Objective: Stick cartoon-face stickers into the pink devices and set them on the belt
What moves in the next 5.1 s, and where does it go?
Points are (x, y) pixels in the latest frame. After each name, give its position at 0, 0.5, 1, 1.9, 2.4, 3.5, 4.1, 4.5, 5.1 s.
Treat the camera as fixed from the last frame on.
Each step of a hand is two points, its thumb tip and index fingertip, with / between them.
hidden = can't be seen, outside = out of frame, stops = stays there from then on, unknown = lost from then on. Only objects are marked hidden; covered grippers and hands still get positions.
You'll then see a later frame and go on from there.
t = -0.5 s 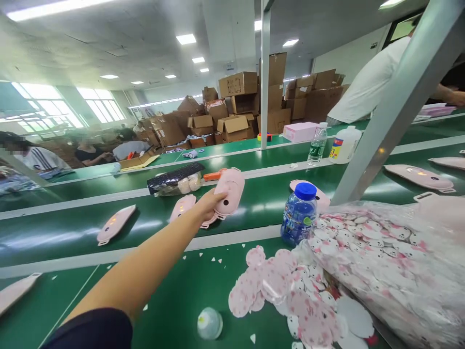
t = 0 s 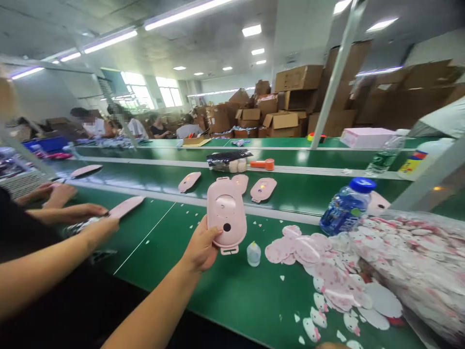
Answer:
pink oval device: (226, 213) (198, 263) (196, 291) (237, 336) (247, 324) (245, 321) (207, 293) (162, 292) (218, 293)
small glue bottle with yellow nozzle: (254, 254) (254, 254) (254, 254) (254, 254) (254, 254) (254, 254) (243, 267) (249, 264) (264, 333)
round pink patterned sticker: hidden hidden (276, 253) (239, 338) (245, 338) (248, 340) (213, 300) (174, 301) (221, 323)
left hand: (226, 227)/(221, 214) (200, 286)/(195, 261) (197, 321)/(196, 287) outside/(234, 300) (242, 340)/(240, 293) (237, 337)/(235, 293) (207, 297)/(202, 275) (170, 299)/(161, 280) (213, 321)/(210, 281)

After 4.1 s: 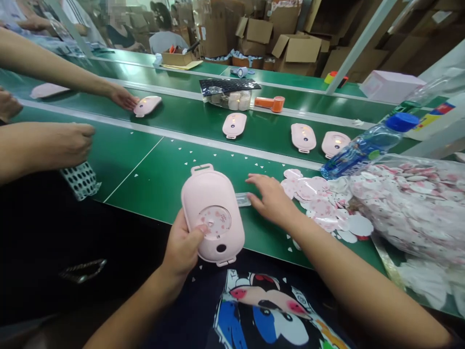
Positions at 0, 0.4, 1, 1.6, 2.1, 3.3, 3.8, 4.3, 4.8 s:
pink oval device: (212, 216) (168, 216) (223, 216) (226, 219) (222, 216) hidden hidden hidden (271, 230)
small glue bottle with yellow nozzle: (243, 199) (253, 195) (271, 242) (276, 245) (284, 247) (264, 171) (264, 165) stops
round pink patterned sticker: (214, 223) (173, 224) (226, 238) (228, 243) (223, 241) hidden hidden hidden (271, 227)
white cartoon cat-face sticker: hidden hidden hidden hidden hidden hidden hidden (352, 209) (274, 230)
left hand: (209, 221)/(200, 204) (168, 222)/(155, 207) (217, 237)/(212, 207) (220, 243)/(214, 212) (220, 244)/(213, 210) unknown
right hand: (247, 196)/(242, 186) (253, 206)/(253, 182) (289, 253)/(272, 233) (286, 258)/(271, 235) (296, 254)/(274, 234) (259, 177)/(257, 169) (359, 155)/(359, 150) (354, 205)/(349, 198) (280, 233)/(274, 234)

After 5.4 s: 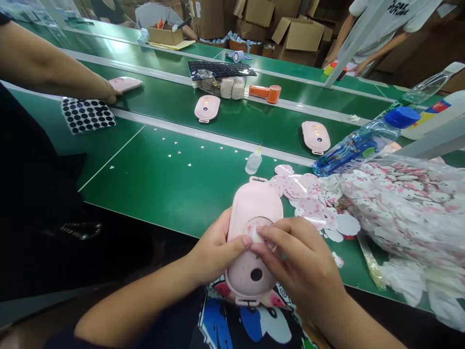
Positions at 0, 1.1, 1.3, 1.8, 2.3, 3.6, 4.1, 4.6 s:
pink oval device: (254, 239) (251, 234) (251, 232) (247, 233) (242, 231) (228, 94) (258, 102) (258, 102)
pink oval device: (207, 108) (207, 108) (207, 108) (207, 108) (207, 108) (207, 108) (297, 101) (182, 86)
round pink patterned sticker: (256, 234) (253, 241) (252, 242) (248, 244) (240, 243) (228, 91) (258, 101) (258, 101)
white cartoon cat-face sticker: (257, 235) (251, 239) (250, 240) (247, 241) (239, 239) (228, 90) (258, 100) (258, 100)
left hand: (252, 236)/(251, 209) (244, 244)/(243, 207) (250, 246)/(241, 207) (249, 246)/(239, 210) (245, 250)/(237, 212) (220, 96)/(217, 98) (268, 108)/(263, 109) (151, 105)/(154, 98)
right hand: (260, 241)/(260, 233) (265, 240)/(283, 194) (263, 240)/(281, 195) (259, 244)/(280, 196) (247, 264)/(274, 200) unknown

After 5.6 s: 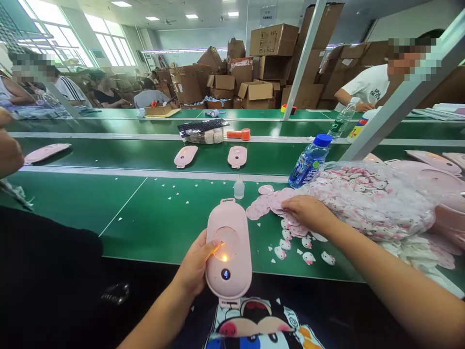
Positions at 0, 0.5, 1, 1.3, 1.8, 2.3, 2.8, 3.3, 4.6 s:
pink oval device: (228, 249) (240, 251) (242, 244) (243, 245) (248, 246) (240, 238) (222, 230) (229, 228) (233, 233)
small glue bottle with yellow nozzle: (239, 189) (239, 189) (239, 189) (239, 189) (239, 189) (239, 189) (245, 183) (273, 234) (279, 250)
round pink patterned sticker: (282, 205) (262, 220) (243, 248) (242, 247) (247, 246) (241, 239) (224, 233) (229, 234) (228, 246)
left hand: (224, 239)/(224, 232) (231, 245)/(235, 230) (241, 251)/(236, 228) (237, 247)/(237, 227) (245, 243)/(241, 226) (232, 238)/(230, 222) (219, 233)/(214, 218) (222, 237)/(217, 213) (224, 251)/(218, 220)
right hand: (286, 210)/(281, 208) (277, 221)/(263, 218) (255, 251)/(244, 248) (252, 248)/(243, 243) (251, 245)/(245, 246) (273, 256)/(271, 268) (242, 193)/(241, 183) (271, 238)/(264, 232) (277, 251)/(267, 247)

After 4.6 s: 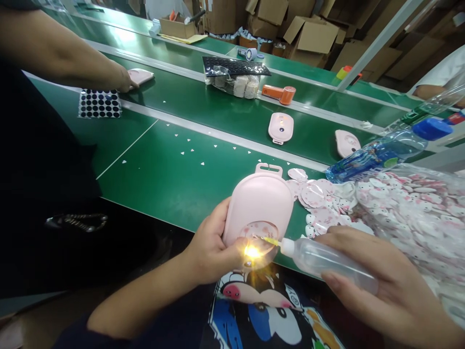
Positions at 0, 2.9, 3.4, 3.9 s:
pink oval device: (258, 217) hidden hidden (224, 207)
small glue bottle with yellow nozzle: (328, 264) (266, 156) stops
round pink patterned sticker: (258, 238) hidden hidden (224, 204)
right hand: (328, 265)/(317, 258) (399, 197)/(400, 192) (408, 207)/(412, 204) (406, 208)/(412, 202)

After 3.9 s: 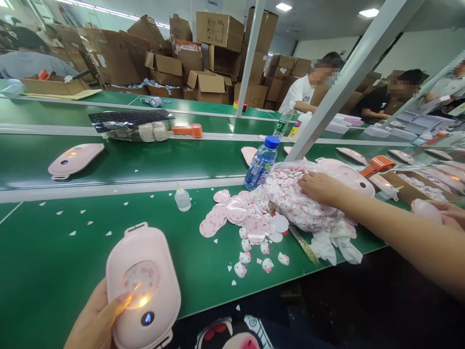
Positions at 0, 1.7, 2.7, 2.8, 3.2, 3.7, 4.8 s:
pink oval device: (142, 286) hidden (148, 275) (147, 275) (146, 276) (169, 287) (199, 295)
round pink patterned sticker: (141, 282) hidden (148, 277) (148, 277) (145, 277) (170, 283) (195, 309)
white cartoon cat-face sticker: hidden (246, 246) (246, 246) (246, 246) (247, 245) (244, 245) (183, 329)
right hand: (300, 191)/(301, 186) (308, 185)/(306, 181) (257, 246)/(248, 243) (254, 249)/(245, 245) (255, 249)/(248, 244) (249, 250)/(244, 245) (201, 337)/(194, 327)

